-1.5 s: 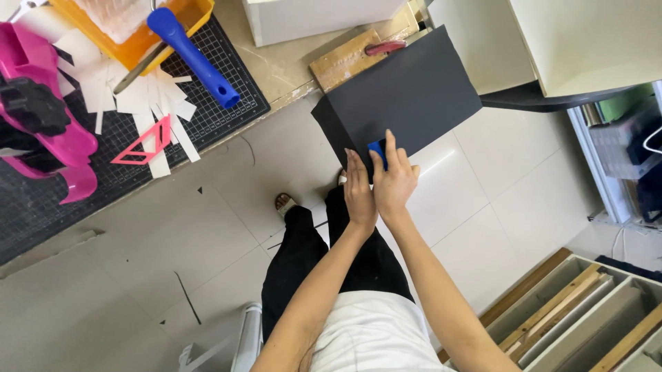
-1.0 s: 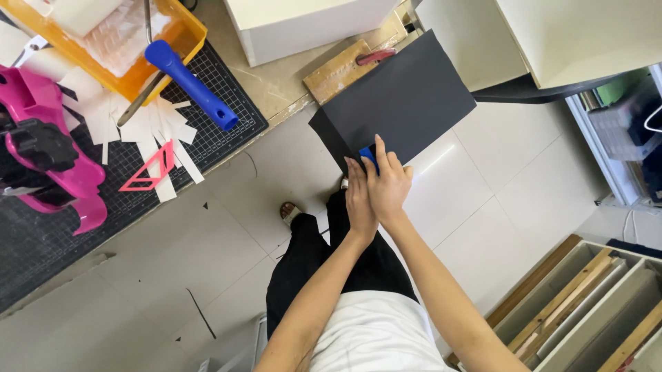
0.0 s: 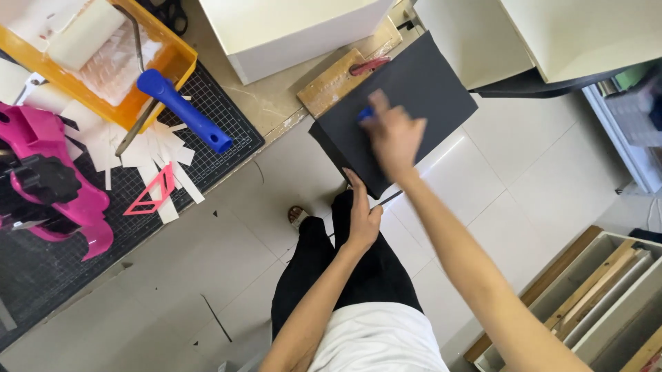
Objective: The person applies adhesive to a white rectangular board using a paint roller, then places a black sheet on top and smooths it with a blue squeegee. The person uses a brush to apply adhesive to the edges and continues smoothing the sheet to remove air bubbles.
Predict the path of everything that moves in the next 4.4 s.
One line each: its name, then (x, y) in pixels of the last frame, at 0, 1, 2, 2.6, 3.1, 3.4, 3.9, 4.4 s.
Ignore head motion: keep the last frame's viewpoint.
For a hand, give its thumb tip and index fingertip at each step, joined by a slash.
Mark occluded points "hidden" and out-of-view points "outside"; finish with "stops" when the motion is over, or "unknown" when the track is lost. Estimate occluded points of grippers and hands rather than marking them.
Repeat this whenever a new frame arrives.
black paper-covered box: (394, 112) (399, 125) (404, 114) (401, 114) (394, 118) (383, 120) (360, 144) (371, 157)
blue squeegee: (366, 115) (364, 107) (395, 87) (363, 162) (395, 166) (379, 180) (395, 165) (391, 146)
left hand: (376, 210)/(351, 169) (363, 126)/(325, 141) (332, 130)/(348, 121) (349, 132)/(339, 132) (361, 146)/(332, 126) (338, 151)/(316, 121) (286, 170)/(275, 171) (358, 161)/(340, 144)
right hand: (362, 119)/(372, 93) (362, 111)/(357, 95) (397, 94)/(402, 83) (361, 171)/(365, 149) (394, 169)/(406, 162) (372, 185)/(391, 176) (392, 170)/(404, 146) (389, 153)/(404, 124)

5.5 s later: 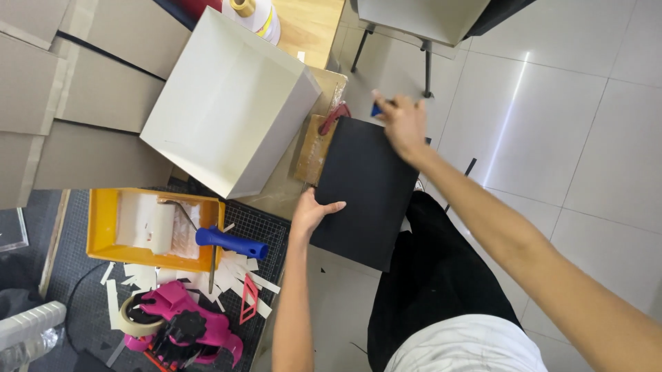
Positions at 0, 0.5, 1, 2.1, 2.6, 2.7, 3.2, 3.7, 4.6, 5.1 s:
black paper-covered box: (367, 192) (365, 193) (366, 188) (368, 190) (363, 198) (365, 200) (371, 186) (370, 165) (366, 197) (364, 197)
blue squeegee: (378, 109) (415, 142) hidden hidden (346, 146) (343, 158) (346, 151) hidden hidden (408, 163)
left hand: (345, 207)/(324, 193) (387, 180)/(385, 133) (370, 170)/(357, 103) (368, 165)/(323, 142) (423, 162)/(383, 139) (422, 163)/(386, 143) (423, 158)/(396, 132) (414, 142)/(396, 117) (381, 154)/(400, 137) (378, 153)/(397, 138)
right hand: (376, 115)/(373, 95) (420, 143)/(410, 134) (360, 128)/(350, 130) (407, 144)/(392, 151) (347, 148)/(328, 148) (344, 162)/(331, 160) (347, 153)/(328, 151) (322, 222)/(315, 223) (409, 193)/(397, 181) (413, 172)/(410, 155)

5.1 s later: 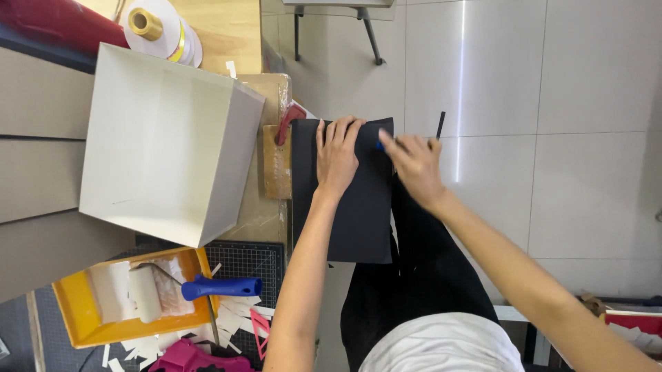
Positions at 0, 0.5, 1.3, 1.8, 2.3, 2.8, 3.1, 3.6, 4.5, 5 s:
blue squeegee: (381, 145) (381, 127) (358, 135) (362, 144) (367, 140) (384, 127) (392, 125) (389, 149) (392, 151) (397, 148)
left hand: (346, 143)/(362, 121) (348, 141)/(363, 118) (340, 133)/(326, 107) (325, 130)/(290, 107) (325, 128)/(293, 105) (326, 129)/(306, 103) (327, 129)/(314, 103) (337, 129)/(342, 103) stops
right hand: (389, 151)/(380, 136) (383, 132)/(379, 112) (360, 132)/(348, 135) (360, 141)/(349, 156) (363, 136)/(352, 148) (385, 135)/(379, 114) (387, 131)/(398, 109) (383, 153)/(396, 138) (373, 157)/(365, 146) (377, 151)/(369, 143)

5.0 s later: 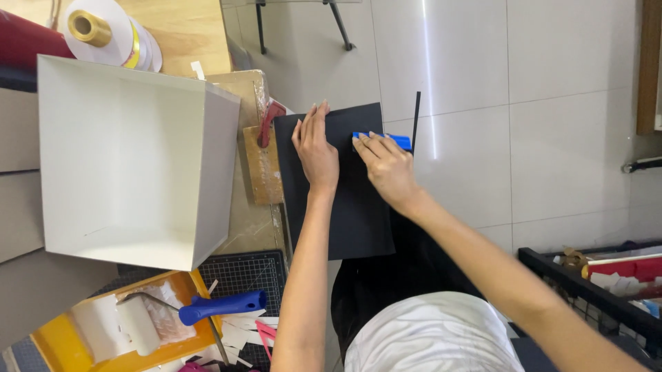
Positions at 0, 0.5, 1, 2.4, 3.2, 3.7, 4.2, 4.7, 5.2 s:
blue squeegee: (384, 143) (388, 119) (376, 102) (371, 85) (354, 128) (359, 136) (351, 135) (370, 116) (385, 120)
left hand: (319, 132)/(325, 104) (320, 132)/(323, 103) (320, 133)/(323, 104) (311, 128)/(304, 103) (309, 123)/(294, 103) (305, 126)/(279, 106) (308, 127)/(282, 108) (305, 127)/(288, 108) (306, 126)/(302, 108)
right hand: (364, 148)/(354, 141) (373, 140)/(369, 144) (380, 130)/(379, 137) (374, 86)/(366, 80) (353, 126)/(340, 130) (350, 118)/(353, 147) (351, 130)/(339, 132) (368, 118)/(364, 93) (387, 119)/(384, 91)

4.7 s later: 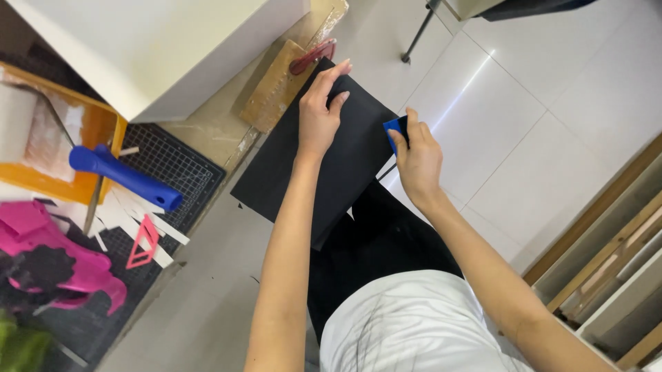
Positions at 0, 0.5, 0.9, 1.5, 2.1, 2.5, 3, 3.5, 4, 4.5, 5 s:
blue squeegee: (396, 131) (405, 145) (406, 155) (396, 162) (385, 156) (378, 153) (392, 159) (413, 137) (407, 110) (372, 111) (380, 110)
left hand: (344, 92)/(349, 63) (345, 91)/(358, 75) (344, 93)/(360, 79) (347, 95)/(361, 80) (348, 96)/(361, 83) (348, 94)/(363, 83) (349, 97)/(363, 84) (345, 93)/(359, 78) (344, 92)/(359, 74) (313, 78)/(316, 42) (324, 94)/(321, 41)
right hand: (393, 132)/(409, 109) (407, 146)/(426, 123) (397, 161)/(385, 160) (378, 167)/(374, 153) (362, 152)/(374, 141) (360, 146)/(375, 138) (365, 159)/(375, 143) (391, 157)/(387, 145) (405, 140)/(390, 139) (370, 110)/(367, 101) (380, 105)/(371, 97)

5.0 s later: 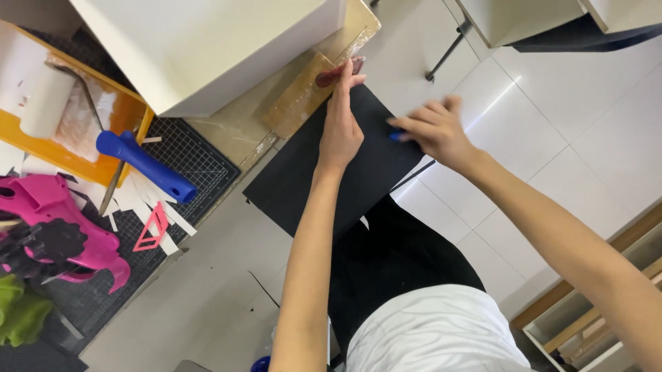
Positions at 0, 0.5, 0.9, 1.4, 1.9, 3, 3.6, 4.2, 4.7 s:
black paper-covered box: (336, 167) (341, 164) (343, 165) (344, 168) (331, 162) (347, 150) (366, 129) stops
blue squeegee: (397, 135) (416, 137) (412, 116) (380, 86) (409, 118) (425, 146) (376, 189) (374, 185) (372, 192)
left hand: (345, 113)/(350, 64) (349, 125)/(377, 76) (350, 125)/(369, 71) (349, 102)/(354, 68) (387, 184)/(362, 153) (351, 222)/(306, 212) (373, 197)/(333, 187) stops
right hand: (399, 130)/(391, 122) (411, 146)/(410, 129) (405, 120)/(403, 103) (369, 93)/(365, 62) (402, 126)/(403, 95) (423, 146)/(432, 123) (380, 186)/(382, 170) (376, 184)/(378, 167) (375, 192)/(375, 175)

